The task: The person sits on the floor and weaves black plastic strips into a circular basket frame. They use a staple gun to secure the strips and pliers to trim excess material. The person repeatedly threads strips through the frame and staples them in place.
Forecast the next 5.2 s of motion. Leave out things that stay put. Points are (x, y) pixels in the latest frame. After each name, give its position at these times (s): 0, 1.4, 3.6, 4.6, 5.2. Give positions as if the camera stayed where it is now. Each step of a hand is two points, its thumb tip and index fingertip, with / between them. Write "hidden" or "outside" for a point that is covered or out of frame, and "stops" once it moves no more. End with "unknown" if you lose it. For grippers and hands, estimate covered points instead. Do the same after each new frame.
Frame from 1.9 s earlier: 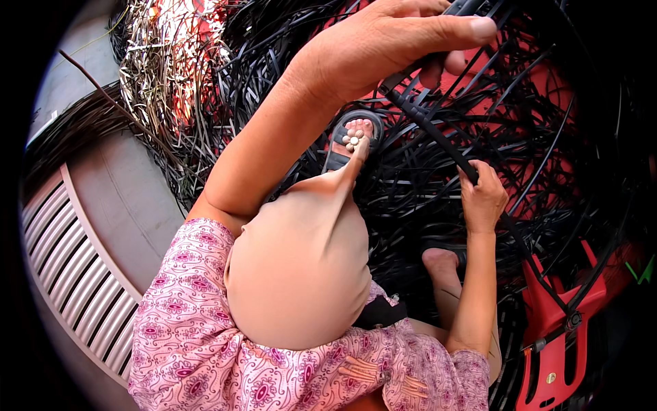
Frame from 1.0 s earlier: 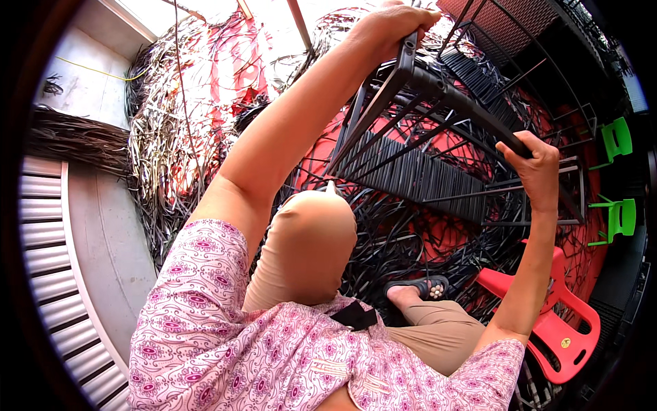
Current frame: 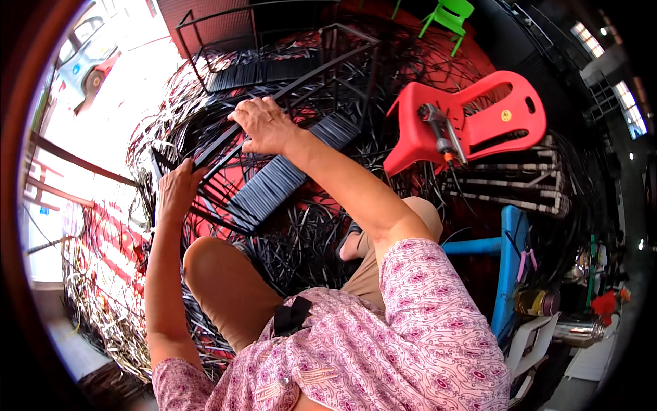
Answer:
black metal frame with woven panel: (272, 149) (308, 136) (259, 186) (241, 174) (223, 159)
black plastic weaving strip: hidden (505, 238) (295, 256) (231, 183) (206, 152)
left hand: (203, 169)/(188, 174) (205, 177)/(191, 178) (290, 261)/(306, 266) (209, 187)/(197, 167) (198, 152)/(173, 147)
right hand: (246, 146)/(235, 118) (481, 246)/(476, 250) (307, 244)/(299, 234) (233, 191)/(231, 189) (208, 146)/(208, 143)

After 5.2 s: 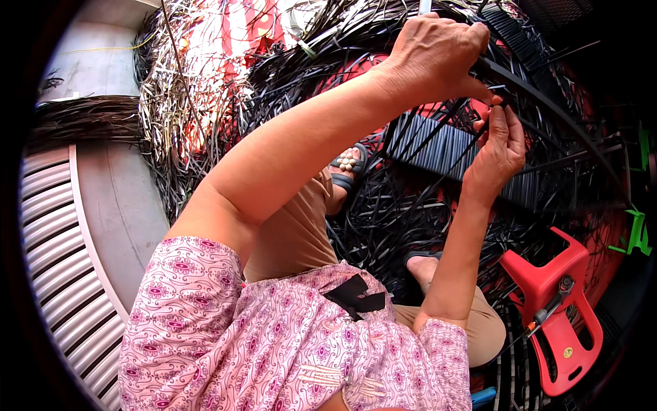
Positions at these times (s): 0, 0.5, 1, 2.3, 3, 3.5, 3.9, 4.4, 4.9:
black metal frame with woven panel: (493, 139) (496, 129) (497, 126) (495, 127) (493, 131) (494, 135) (496, 138) (500, 135) (505, 136)
black plastic weaving strip: (491, 108) (493, 84) (488, 72) stops
left hand: (487, 97)/(469, 47) (457, 55)/(488, 32) (468, 61)/(486, 34) (479, 65)/(476, 42) (480, 73)/(479, 50) (481, 73)/(479, 52) (476, 68)/(475, 52) (479, 66)/(477, 49) (479, 66)/(478, 44)
right hand: (499, 107)/(497, 99) (495, 86)/(490, 76) (495, 82)/(487, 76) (488, 75)/(479, 73) (484, 75)/(477, 76) (484, 76)/(476, 80) (487, 79)/(481, 76) (485, 80)/(481, 72) (484, 77)/(475, 76)

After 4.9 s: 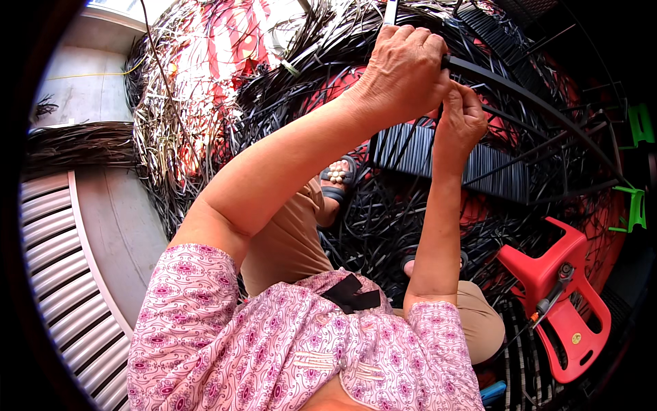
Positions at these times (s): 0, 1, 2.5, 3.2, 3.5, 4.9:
black metal frame with woven panel: (477, 136) (480, 139) (478, 142) (451, 135) (447, 133) (444, 133)
gray pneumatic staple gun: (556, 285) (556, 285) (573, 235) (472, 149) (474, 145) (467, 143)
left hand: (445, 72)/(441, 51) (444, 71)/(441, 51) (443, 68)/(439, 48) (449, 68)/(441, 57) (459, 74)/(442, 57) (452, 67)/(443, 51)
right hand: (450, 82)/(443, 82) (450, 87)/(444, 84) (553, 254)/(569, 246) (510, 170)/(514, 130) (509, 169)/(515, 126) (496, 168)/(511, 123)

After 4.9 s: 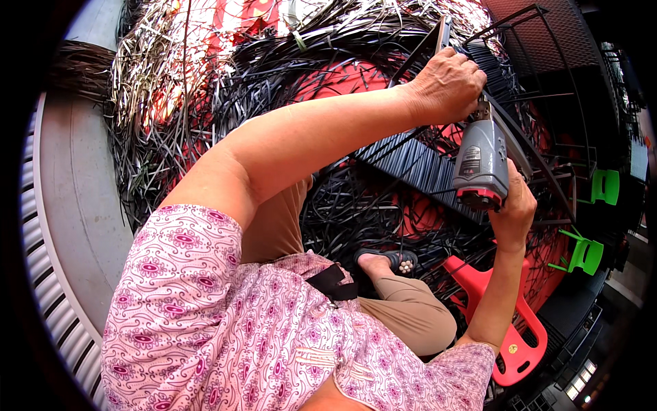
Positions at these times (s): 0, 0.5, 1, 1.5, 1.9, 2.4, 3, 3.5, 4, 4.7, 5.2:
black metal frame with woven panel: (452, 146) (452, 145) (453, 144) (454, 142) (452, 141) (451, 142) (452, 141) (448, 142) (453, 144) (491, 187) (475, 176)
gray pneumatic staple gun: (481, 160) (484, 160) (489, 160) (495, 160) (489, 162) (489, 163) (490, 161) (485, 159) (488, 165) (520, 294) (505, 283)
left hand: (477, 98)/(474, 84) (474, 96)/(473, 84) (475, 94)/(474, 84) (474, 93)/(474, 83) (475, 95)/(475, 84) (476, 95)/(475, 84) (476, 96)/(476, 83) (475, 93)/(481, 80) (472, 91)/(480, 76) (461, 114)/(465, 96) (452, 122)/(461, 97)
right hand: (485, 185)/(509, 156) (490, 184)/(510, 154) (491, 188)/(513, 156) (499, 185)/(516, 155) (490, 190)/(513, 156) (490, 192)/(513, 158) (488, 193)/(514, 155) (485, 187)/(512, 153) (491, 187)/(513, 164) (516, 295)/(521, 294) (505, 283)/(518, 288)

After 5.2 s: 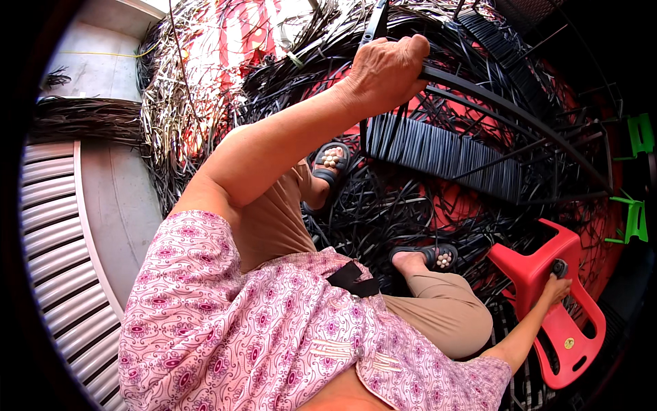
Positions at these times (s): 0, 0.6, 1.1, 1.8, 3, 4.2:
black metal frame with woven panel: (467, 132) (461, 137) (455, 145) (448, 148) (457, 153) (454, 150)
gray pneumatic staple gun: (557, 272) hidden hidden (502, 299) stops
black plastic weaving strip: hidden (441, 99) (436, 115) (419, 120) (422, 123) hidden
left hand: (424, 82)/(418, 52) (428, 110)/(431, 77) (414, 125)/(425, 100) (404, 121)/(420, 108) (412, 122)/(414, 103) (418, 143)/(419, 110)
right hand: (556, 270)/(571, 275) (430, 88)/(434, 113) (426, 98)/(427, 102) (414, 130)/(420, 131) (421, 126)/(423, 123) (410, 116)/(411, 117)

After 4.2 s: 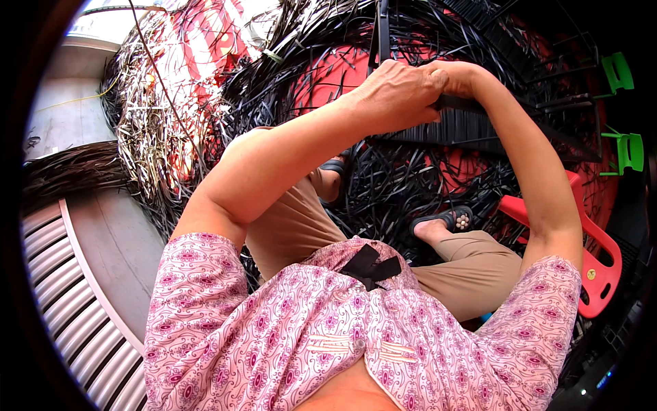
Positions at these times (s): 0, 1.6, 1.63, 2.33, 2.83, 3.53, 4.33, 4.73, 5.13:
black metal frame with woven panel: (472, 118) (463, 100) (462, 98) (463, 108) (462, 107) (466, 112) (468, 110) stops
black plastic weaving strip: hidden (454, 66) (453, 67) (446, 80) (451, 68) (450, 64) (455, 66) (491, 89) (491, 142)
left hand: (437, 117)/(431, 86) (442, 63)/(443, 43) (441, 63)/(442, 43) (441, 81)/(430, 66) (451, 88)/(437, 66) (457, 89)/(433, 76) (444, 101)/(433, 79) (445, 94)/(446, 73) (445, 74)/(450, 54)
right hand: (415, 92)/(414, 92) (465, 72)/(457, 70) (462, 71)/(454, 71) (437, 85)/(433, 86) (456, 52)/(450, 56) (444, 54)/(442, 38) (461, 45)/(465, 26) (579, 106)/(580, 73) (543, 230)/(544, 226)

